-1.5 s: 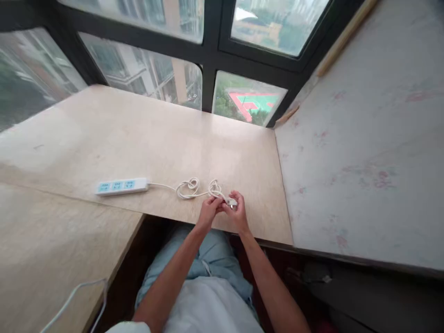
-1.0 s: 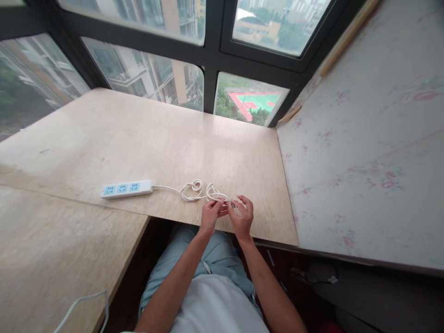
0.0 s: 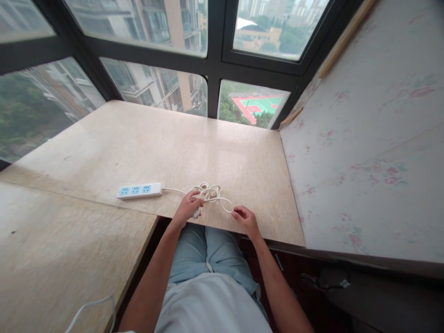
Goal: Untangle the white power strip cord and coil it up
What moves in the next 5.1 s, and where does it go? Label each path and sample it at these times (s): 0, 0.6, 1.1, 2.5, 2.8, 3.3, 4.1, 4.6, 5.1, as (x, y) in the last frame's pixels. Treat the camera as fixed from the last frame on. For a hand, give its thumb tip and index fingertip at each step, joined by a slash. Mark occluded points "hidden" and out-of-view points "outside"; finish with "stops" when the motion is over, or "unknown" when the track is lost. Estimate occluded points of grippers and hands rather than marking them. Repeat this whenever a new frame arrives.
white power strip with cord: (204, 191) (203, 192) (199, 192) (195, 195) (196, 195) (202, 194) stops
left hand: (206, 199)/(201, 193) (217, 211)/(229, 199) (233, 197)/(244, 197) (221, 182)/(220, 188) (221, 187)/(220, 185) (238, 212)/(249, 205) (233, 205)/(237, 207) (230, 204)/(235, 205) (230, 206)/(232, 205)
right hand: (233, 213)/(233, 212) (230, 200)/(231, 190) (245, 205)/(248, 192) (263, 199)/(263, 199) (259, 205)/(259, 203) (258, 209)/(256, 208) (267, 212)/(266, 208) (246, 224)/(244, 219) (254, 228)/(254, 225)

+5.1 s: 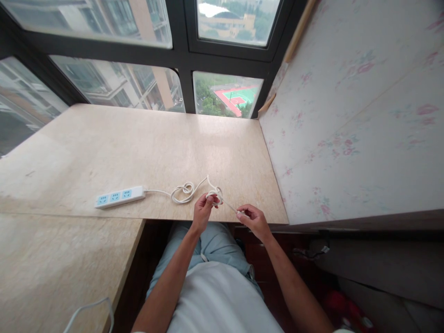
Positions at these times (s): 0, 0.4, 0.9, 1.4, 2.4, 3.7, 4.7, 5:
left hand: (212, 197)/(216, 197) (204, 199)/(211, 197) (207, 200)/(212, 194) (206, 198)/(212, 196) (211, 203)/(213, 195) (224, 205)/(222, 202) (218, 201)/(216, 207) (215, 202)/(213, 207)
right hand: (238, 215)/(238, 212) (239, 212)/(235, 211) (226, 212)/(223, 208) (227, 199)/(224, 188) (236, 190)/(235, 191) (223, 200)/(223, 200) (227, 202)/(226, 204) (226, 203)/(226, 205)

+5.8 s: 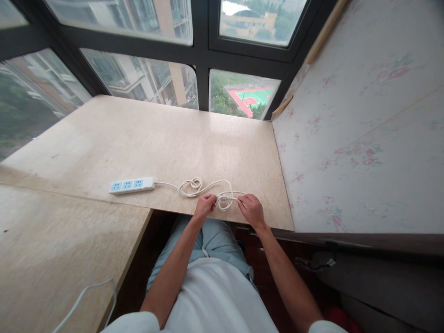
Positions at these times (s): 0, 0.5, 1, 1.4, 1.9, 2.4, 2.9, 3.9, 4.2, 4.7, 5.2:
left hand: (216, 198)/(214, 203) (217, 199)/(216, 203) (223, 198)/(221, 208) (224, 199)/(222, 203) (217, 197)/(216, 196) (212, 193)/(210, 196) (214, 198)/(216, 196) (224, 209)/(227, 211) (207, 191)/(214, 198) (203, 203)/(206, 198) (218, 209)/(219, 207)
right hand: (238, 201)/(237, 201) (236, 200)/(235, 202) (239, 197)/(237, 197) (242, 195)/(241, 195) (258, 188)/(258, 191) (254, 191)/(255, 192) (237, 187)/(239, 186) (222, 180)/(228, 187) (227, 187)/(230, 192) (232, 187)/(235, 191) (237, 195)/(237, 194)

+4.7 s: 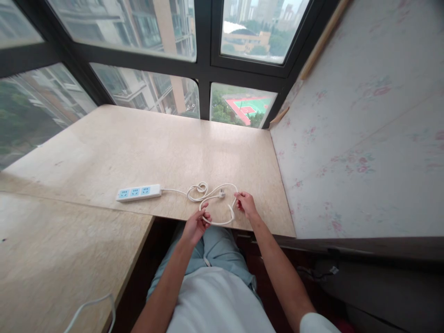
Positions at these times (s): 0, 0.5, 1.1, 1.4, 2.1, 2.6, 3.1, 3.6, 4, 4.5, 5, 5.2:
left hand: (206, 210)/(208, 204) (221, 215)/(223, 213) (214, 212)/(215, 210) (211, 212)/(211, 212) (207, 206)/(206, 201) (215, 201)/(212, 197) (205, 210)/(199, 205) (225, 214)/(223, 213) (220, 208)/(221, 206) (223, 207)/(223, 206) (214, 203)/(215, 201) (214, 202)/(215, 200)
right hand: (234, 193)/(237, 197) (239, 202)/(239, 200) (235, 216)/(233, 215) (234, 215)/(232, 206) (233, 214)/(229, 212) (238, 215)/(235, 214) (227, 218)/(235, 216) (229, 214)/(232, 214) (252, 206)/(249, 206) (240, 212)/(238, 203) (249, 208)/(247, 208) (267, 212)/(264, 210)

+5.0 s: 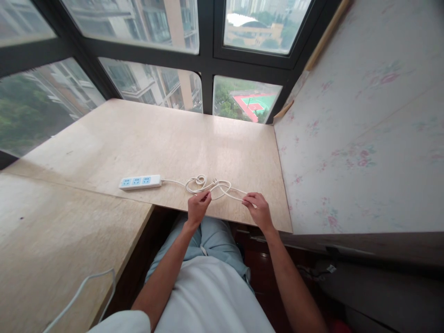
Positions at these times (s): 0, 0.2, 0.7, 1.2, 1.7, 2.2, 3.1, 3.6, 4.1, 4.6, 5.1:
white power strip with cord: (199, 183) (200, 183) (199, 183) (199, 183) (198, 180) (181, 178) (179, 182) (183, 184) (185, 186) (207, 195) (218, 192)
left hand: (210, 195)/(211, 193) (210, 194)/(211, 192) (211, 199)/(210, 195) (224, 211)/(225, 206) (205, 189)/(207, 182) (186, 184)/(192, 180) (184, 189)/(189, 187) (171, 193)/(174, 184) (177, 192)/(177, 182) (195, 199)/(195, 193) (204, 200)/(210, 198)
right hand: (244, 200)/(242, 200) (262, 205)/(260, 204) (267, 198)/(265, 196) (252, 175)/(253, 168) (260, 149)/(257, 146) (279, 127)/(280, 123) (252, 134)/(249, 132) (254, 155)/(252, 153) (250, 176)/(250, 165) (216, 201)/(216, 190) (234, 189)/(234, 188)

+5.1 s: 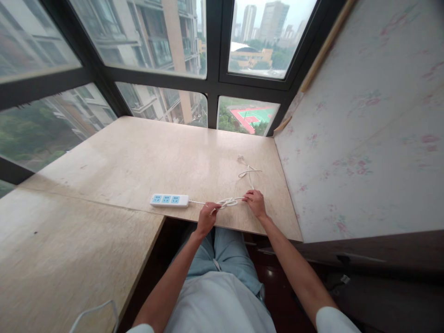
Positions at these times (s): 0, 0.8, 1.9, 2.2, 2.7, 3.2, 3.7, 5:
white power strip with cord: (228, 202) (231, 203) (228, 196) (231, 196) (233, 196) (231, 195) stops
left hand: (216, 210)/(221, 207) (221, 206)/(225, 200) (218, 196)/(220, 191) (224, 201)/(223, 198) (228, 194)/(228, 193) (223, 193)/(222, 193) (233, 193)/(237, 190) (220, 187)/(217, 181)
right hand: (243, 198)/(243, 198) (240, 197)/(239, 192) (238, 191)/(236, 189) (238, 193)/(236, 190) (241, 194)/(240, 190) (236, 199)/(237, 193) stops

